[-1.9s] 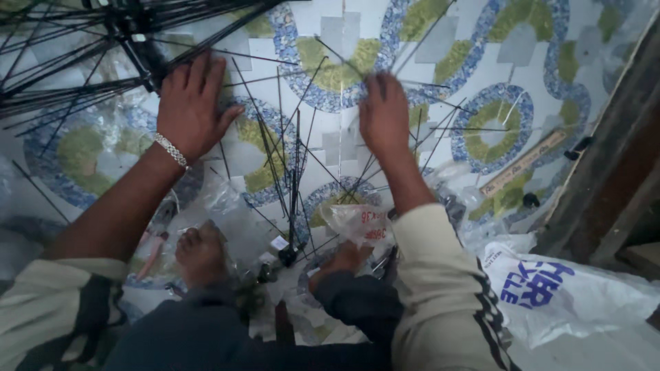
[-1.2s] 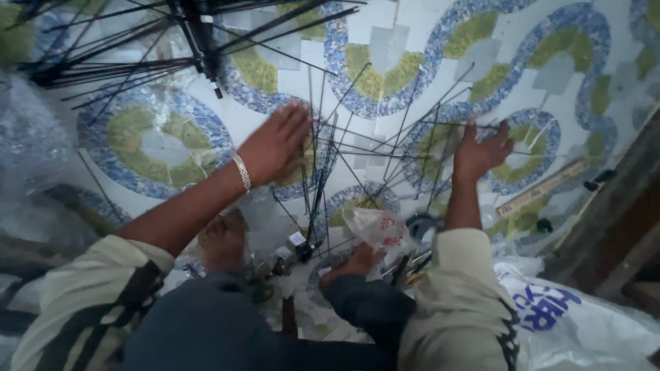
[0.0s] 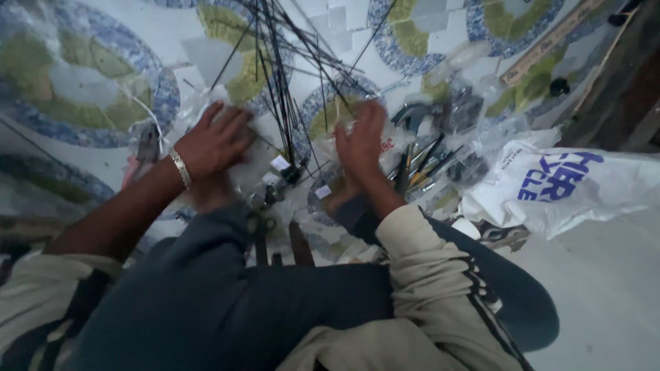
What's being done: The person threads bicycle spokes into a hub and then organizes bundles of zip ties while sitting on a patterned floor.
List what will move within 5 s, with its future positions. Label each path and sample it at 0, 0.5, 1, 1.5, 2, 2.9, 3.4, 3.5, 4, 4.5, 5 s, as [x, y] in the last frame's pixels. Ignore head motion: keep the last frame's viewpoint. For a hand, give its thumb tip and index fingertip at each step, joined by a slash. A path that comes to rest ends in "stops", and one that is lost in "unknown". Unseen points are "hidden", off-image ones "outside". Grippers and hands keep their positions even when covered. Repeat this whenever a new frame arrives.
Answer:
large bundle of black spokes: [278, 82] [278, 82] [282, 37] [313, 4] outside [252, 36] [254, 53] [258, 60] [263, 83] [263, 95] [303, 62]
left hand: [250, 153]/[263, 125] [239, 168]/[245, 154] [262, 159]/[255, 152] [255, 139]/[254, 111] [238, 60]/outside [270, 49]/[272, 32] [278, 72]/[277, 50] [273, 73]/[278, 53] [273, 88]/[278, 65] [269, 99]/[270, 85] [257, 195]/outside
right hand: [340, 123]/[355, 107] [299, 151]/[323, 138] [300, 94]/[302, 81] [325, 42]/[371, 32] [260, 66]/[316, 21] [271, 73]/[280, 57] [281, 77]/[282, 63] [280, 76]/[279, 61] [284, 90]/[281, 79] [279, 104]/[284, 95] [306, 48]/[303, 36]

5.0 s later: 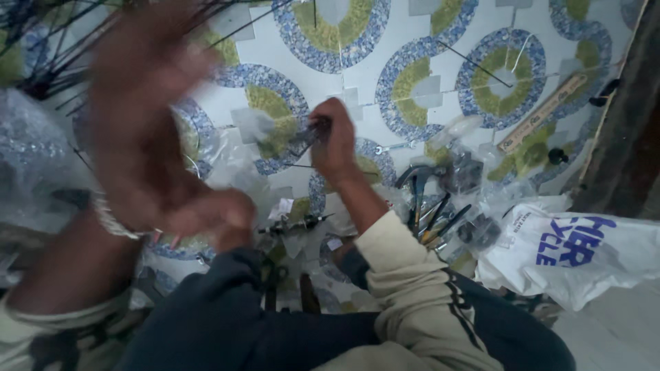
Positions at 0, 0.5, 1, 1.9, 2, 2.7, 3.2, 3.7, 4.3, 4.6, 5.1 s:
large bundle of black spokes: [315, 129] [339, 115] [310, 144] [302, 109] [299, 108] [306, 111] [266, 128] [233, 144] [207, 148] stops
left hand: [257, 210]/[208, 64] [337, 169]/[328, 88] [337, 109]/[316, 109] [317, 103]/[310, 95] [319, 105]/[315, 91] [330, 113]/[319, 101] [299, 108]/[277, 126] [277, 122]/[255, 142] [246, 124]/[229, 143] [241, 124]/[222, 146] [236, 129]/[216, 151]
right hand: [318, 119]/[315, 110] [327, 97]/[326, 107] [287, 129]/[294, 142] [291, 135]/[308, 101] [292, 132]/[306, 102] [309, 123]/[313, 112] [311, 148]/[324, 126] [335, 153]/[337, 146] [368, 121]/[345, 102] [348, 126]/[345, 107] [320, 139]/[311, 106]

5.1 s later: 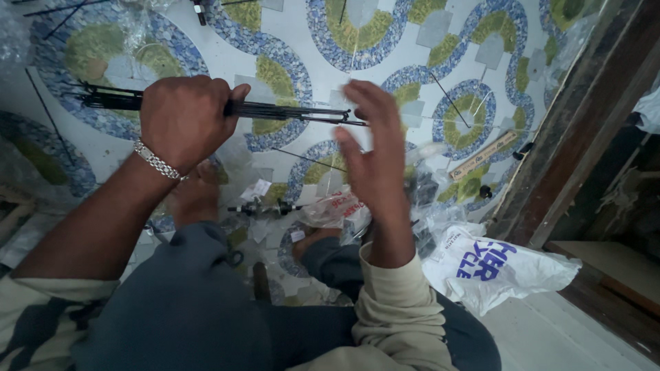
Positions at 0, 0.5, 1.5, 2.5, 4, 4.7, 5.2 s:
large bundle of black spokes: [201, 104] [199, 102] [198, 126] [196, 106] [190, 108] [187, 132] [237, 163]
small bunch of black spokes: hidden [348, 118] [385, 88] [357, 65] stops
left hand: [244, 94]/[214, 111] [239, 92]/[208, 108] [225, 117]/[213, 119] [225, 105]/[215, 104] [202, 109]/[193, 110] [200, 137]/[184, 140] [257, 167]/[240, 163]
right hand: [348, 123]/[352, 89] [373, 119]/[374, 110] [357, 132]/[358, 131] [382, 63]/[386, 56] [362, 108]/[365, 114] [335, 147]/[340, 146] [308, 227]/[310, 213]

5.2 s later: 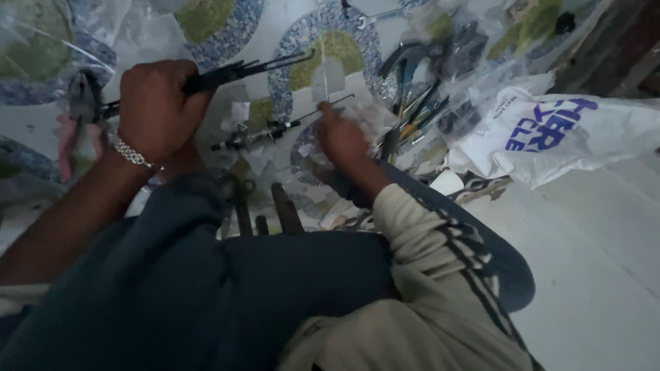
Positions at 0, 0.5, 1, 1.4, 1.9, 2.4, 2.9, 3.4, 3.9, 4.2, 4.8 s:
large bundle of black spokes: [191, 85] [150, 90] [178, 76] [201, 63] [100, 38] [58, 45] outside [149, 74] [161, 95] [156, 107] [161, 123]
single black spoke: [325, 107] [303, 97] hidden hidden hidden hidden hidden hidden hidden hidden hidden
left hand: [218, 82]/[196, 83] [156, 104]/[148, 101] [217, 70]/[190, 74] [239, 57]/[221, 54] [198, 5]/[154, 23] outside/[109, 25] outside/[105, 23] [173, 66]/[240, 77] [185, 113]/[262, 82] [182, 121]/[263, 75] [203, 120]/[235, 114]
right hand: [321, 128]/[320, 110] [327, 95]/[321, 79] outside [322, 1]/outside [304, 28]/outside outside outside outside [166, 5]/outside outside [104, 87]/outside

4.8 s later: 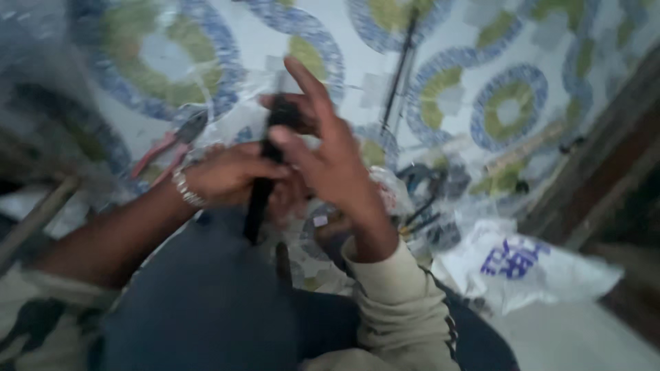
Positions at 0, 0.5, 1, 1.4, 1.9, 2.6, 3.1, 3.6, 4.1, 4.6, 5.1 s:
large bundle of black spokes: [270, 160] [243, 97] outside outside outside outside outside outside [433, 323] [463, 313] [455, 310]
black bicycle hub: [291, 196] [291, 196] [291, 196] [291, 196] [291, 196] [291, 196] [303, 196] [439, 364] outside [456, 292] [449, 285]
clear plastic hub wrapper: hidden hidden hidden hidden hidden [278, 199] [299, 201] outside outside [461, 321] [461, 337]
left hand: [285, 168]/[303, 173] [269, 119]/[281, 126] [388, 355]/[385, 317] outside/[374, 368] [274, 319]/[292, 301] [308, 188]/[302, 169] [325, 193]/[321, 178] [450, 327]/[468, 284] [453, 370]/[491, 325] [437, 306]/[429, 267] [449, 343]/[427, 331]
right hand: [280, 127]/[288, 79] [264, 173]/[292, 110] outside outside outside outside outside/[499, 370] outside/[500, 357] [421, 324]/[407, 302] [422, 312]/[406, 302] [422, 310]/[415, 297]

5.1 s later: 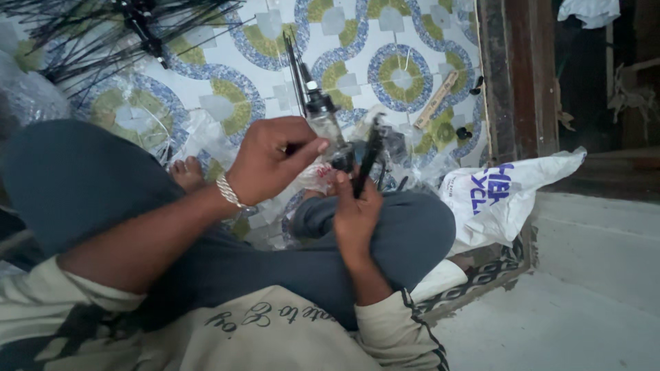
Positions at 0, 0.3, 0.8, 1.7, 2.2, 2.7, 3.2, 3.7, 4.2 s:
large bundle of black spokes: [366, 165] [323, 194] [400, 187] [389, 169] [577, 252] [545, 183] [421, 82] [434, 94] [520, 127]
black bicycle hub: [326, 126] [279, 168] [357, 148] [356, 167] [321, 79] [331, 88] [330, 85] [329, 80] [307, 72]
clear plastic hub wrapper: [325, 131] [278, 113] hidden hidden hidden hidden hidden hidden hidden
left hand: [323, 142]/[312, 149] [260, 68]/[261, 83] [18, 85]/outside [300, 176]/[347, 155] [323, 97]/[343, 84] [332, 122]/[348, 88] [315, 117]/[345, 69] [320, 114]/[336, 81] [308, 94]/[306, 64]
right hand: [339, 174]/[336, 173] [318, 196]/[324, 175] [373, 187]/[369, 183] [361, 181]/[362, 169] [598, 255]/[580, 236] [527, 190]/[523, 178] [351, 110]/[363, 94] [372, 119]/[368, 113] [503, 126]/[491, 123]

